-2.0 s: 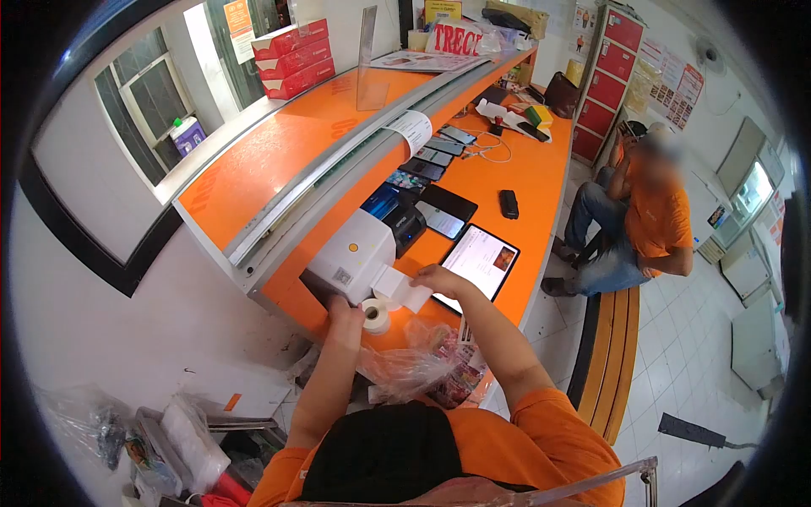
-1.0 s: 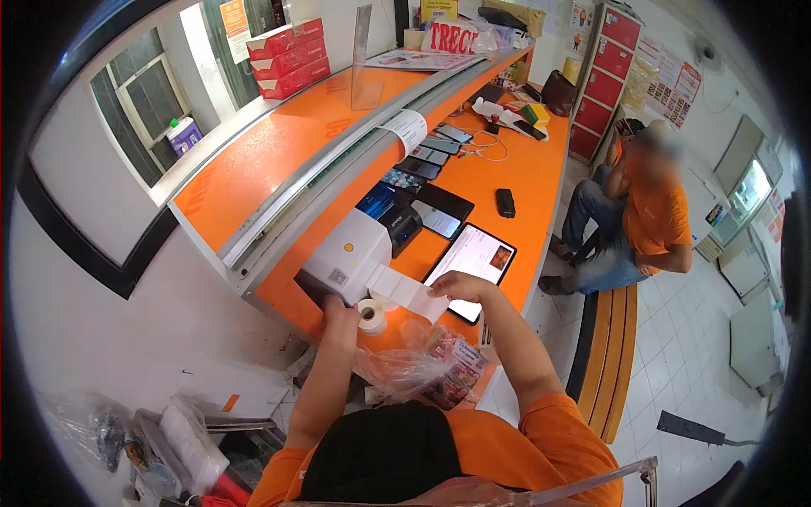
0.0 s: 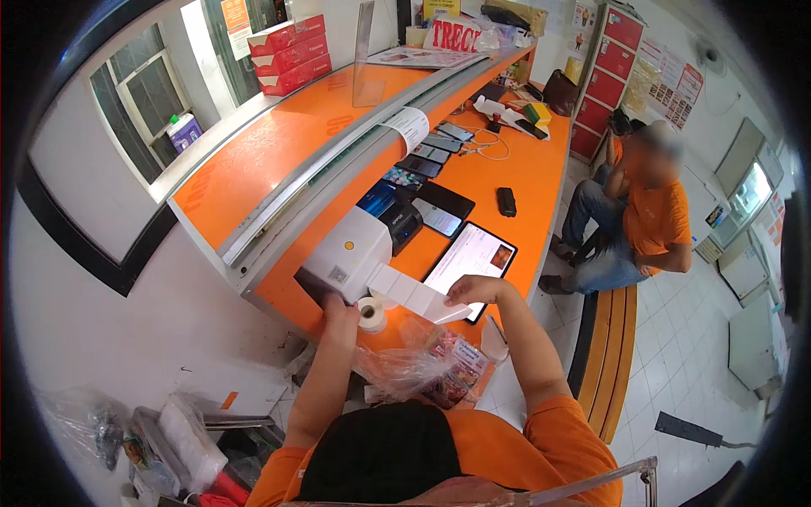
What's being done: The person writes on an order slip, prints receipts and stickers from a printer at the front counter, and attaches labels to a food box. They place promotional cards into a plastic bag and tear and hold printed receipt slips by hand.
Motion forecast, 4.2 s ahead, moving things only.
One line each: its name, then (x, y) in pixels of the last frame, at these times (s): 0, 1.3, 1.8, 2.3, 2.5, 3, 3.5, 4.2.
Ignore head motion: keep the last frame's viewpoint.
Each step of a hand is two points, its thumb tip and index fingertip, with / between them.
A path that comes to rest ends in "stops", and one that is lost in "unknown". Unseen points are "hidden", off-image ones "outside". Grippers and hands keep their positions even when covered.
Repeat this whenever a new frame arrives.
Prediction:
left hand: (329, 285)/(336, 274) (328, 287)/(336, 276) (329, 286)/(335, 275) (327, 283)/(334, 273) (320, 283)/(331, 276) (328, 275)/(338, 277) (366, 296)/(353, 287) (429, 319)/(428, 313)
right hand: (447, 304)/(451, 305) (463, 311)/(469, 311) (465, 311)/(473, 311) (467, 311)/(473, 312) (458, 295)/(461, 295) (375, 245)/(378, 219) (419, 269)/(415, 257) (443, 295)/(441, 289)

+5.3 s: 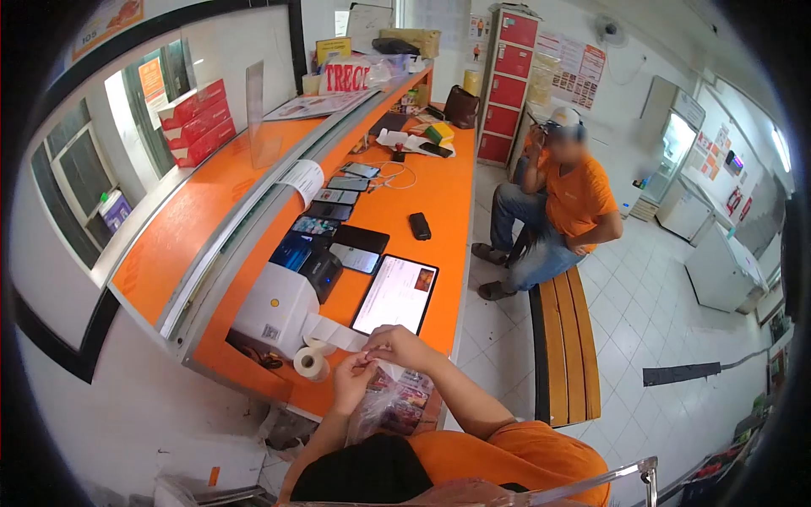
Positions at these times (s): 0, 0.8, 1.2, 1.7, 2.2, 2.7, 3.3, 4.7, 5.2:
strip of white labels: (355, 342) (360, 339) (364, 339) (336, 336) stops
left hand: (374, 363)/(372, 357) (376, 365)/(369, 363) (378, 364)/(371, 362) (367, 353)/(368, 342) (354, 356)/(355, 342) (356, 359)/(353, 345) (358, 361)/(354, 349) (373, 365)/(371, 362) (371, 367)/(370, 363)
right hand: (373, 357)/(370, 349) (376, 338)/(374, 335) (383, 323)/(385, 322) (388, 343)/(387, 337) (374, 342)/(372, 323) (372, 360)/(372, 353) (372, 359)/(364, 345) (386, 359)/(383, 357) (379, 359)/(375, 361)

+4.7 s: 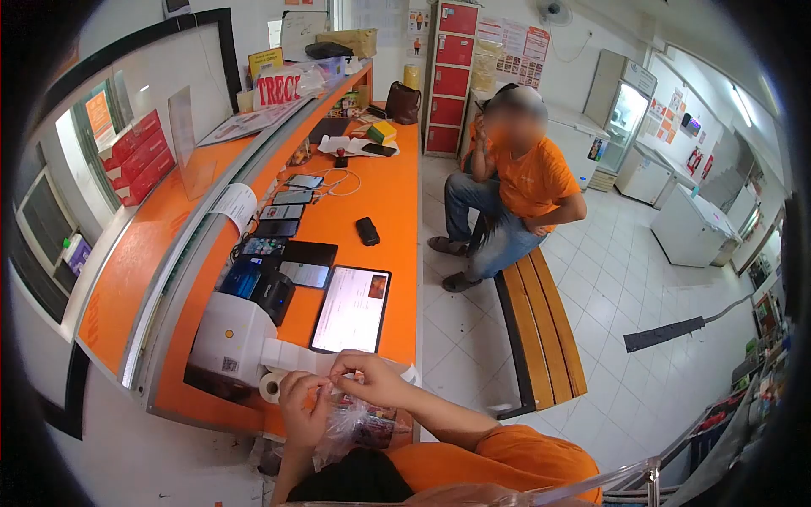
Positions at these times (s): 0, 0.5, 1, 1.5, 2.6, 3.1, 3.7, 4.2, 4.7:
printed receipt slip: (237, 204) (237, 204) (237, 204) (237, 204) (237, 204) (237, 204) (235, 218) (303, 377) (297, 392)
white sticker piece: (332, 379) (333, 384) (326, 380) (330, 376) (329, 374) (321, 282) (281, 184) (345, 324) (348, 346)
white sticker piece: hidden hidden hidden hidden hidden (272, 374) (227, 392) (216, 372) (211, 371)
left hand: (328, 388)/(324, 385) (326, 391)/(323, 387) (318, 393)/(312, 388) (317, 394)/(313, 388) (323, 401)/(323, 398) (317, 408)/(304, 391) (286, 412)/(220, 385) (290, 387)/(215, 368) (278, 393)/(205, 375)
right hand: (339, 381)/(336, 379) (334, 380)/(331, 382) (328, 384)/(321, 378) (327, 384)/(320, 375) (328, 380)/(321, 373) (317, 330)/(322, 282) (250, 218)/(283, 178) (331, 384)/(353, 321) (334, 409)/(359, 351)

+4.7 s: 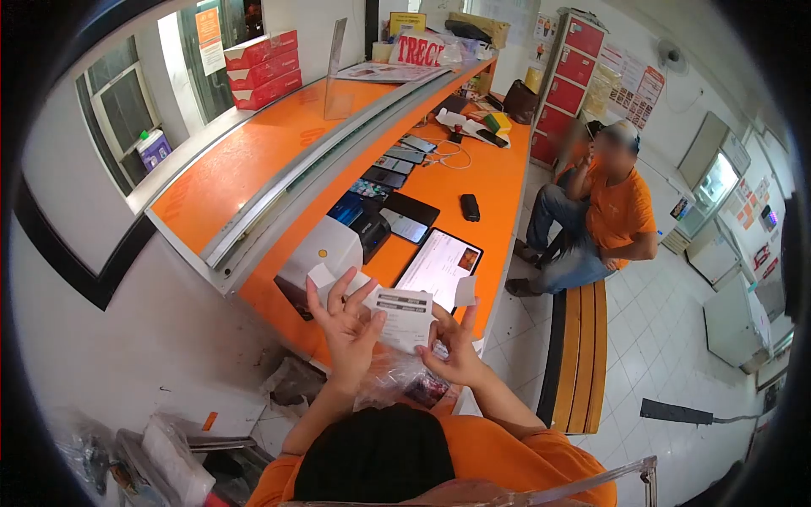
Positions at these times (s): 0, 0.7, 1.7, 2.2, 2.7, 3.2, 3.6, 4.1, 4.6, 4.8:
printed receipt slip: (403, 319) (415, 329) (414, 320) (415, 319) (415, 319) (413, 320) (415, 321) (421, 328) (432, 322) (435, 321)
white sticker piece: (465, 292) (443, 304) (423, 311) (424, 312) (423, 312) (421, 313) (422, 313) (435, 308) (447, 293) (454, 292)
white sticker piece: (321, 275) (360, 277) (366, 277) (370, 280) (370, 280) (368, 283) (369, 289) (372, 290) stops
left hand: (381, 316)/(312, 277) (406, 326)/(353, 274) (407, 330)/(362, 275) (409, 333)/(364, 276) (410, 334)/(366, 277) (409, 333)/(363, 281) (411, 336)/(367, 285) (413, 339)/(369, 287) stops
right hand: (423, 348)/(478, 297) (436, 314)/(439, 296) (417, 322)/(416, 302) (417, 323)/(415, 304) (418, 320)/(416, 303) (420, 325)/(418, 302) (416, 326)/(418, 299) (425, 320)/(428, 298) (441, 308)/(447, 282) (444, 307)/(450, 284)

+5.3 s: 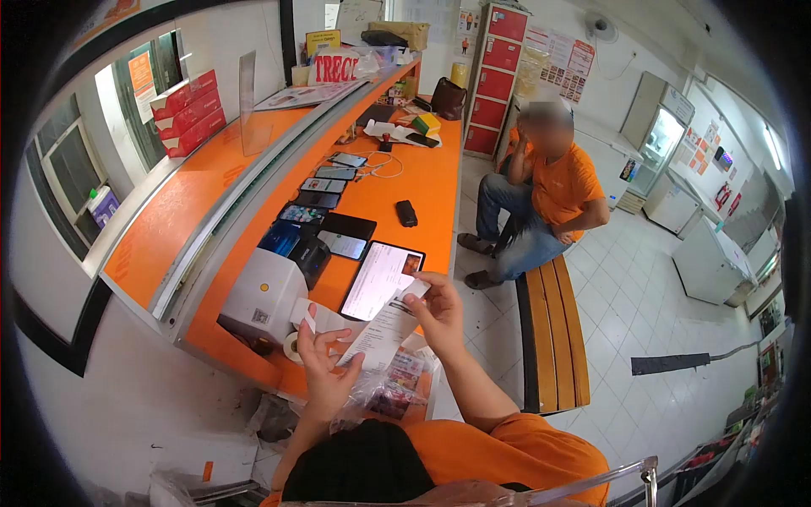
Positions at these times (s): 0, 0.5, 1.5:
printed receipt slip: (383, 330) (413, 317) (423, 322)
white sticker piece: (417, 288) (465, 271) (479, 281)
white sticker piece: (309, 321) (318, 317) (329, 315)
left hand: (361, 359)/(305, 319) (366, 357)/(315, 316) (371, 359)/(326, 311)
right hand: (406, 300)/(413, 279) (466, 280)/(471, 264) (465, 289)/(487, 271)

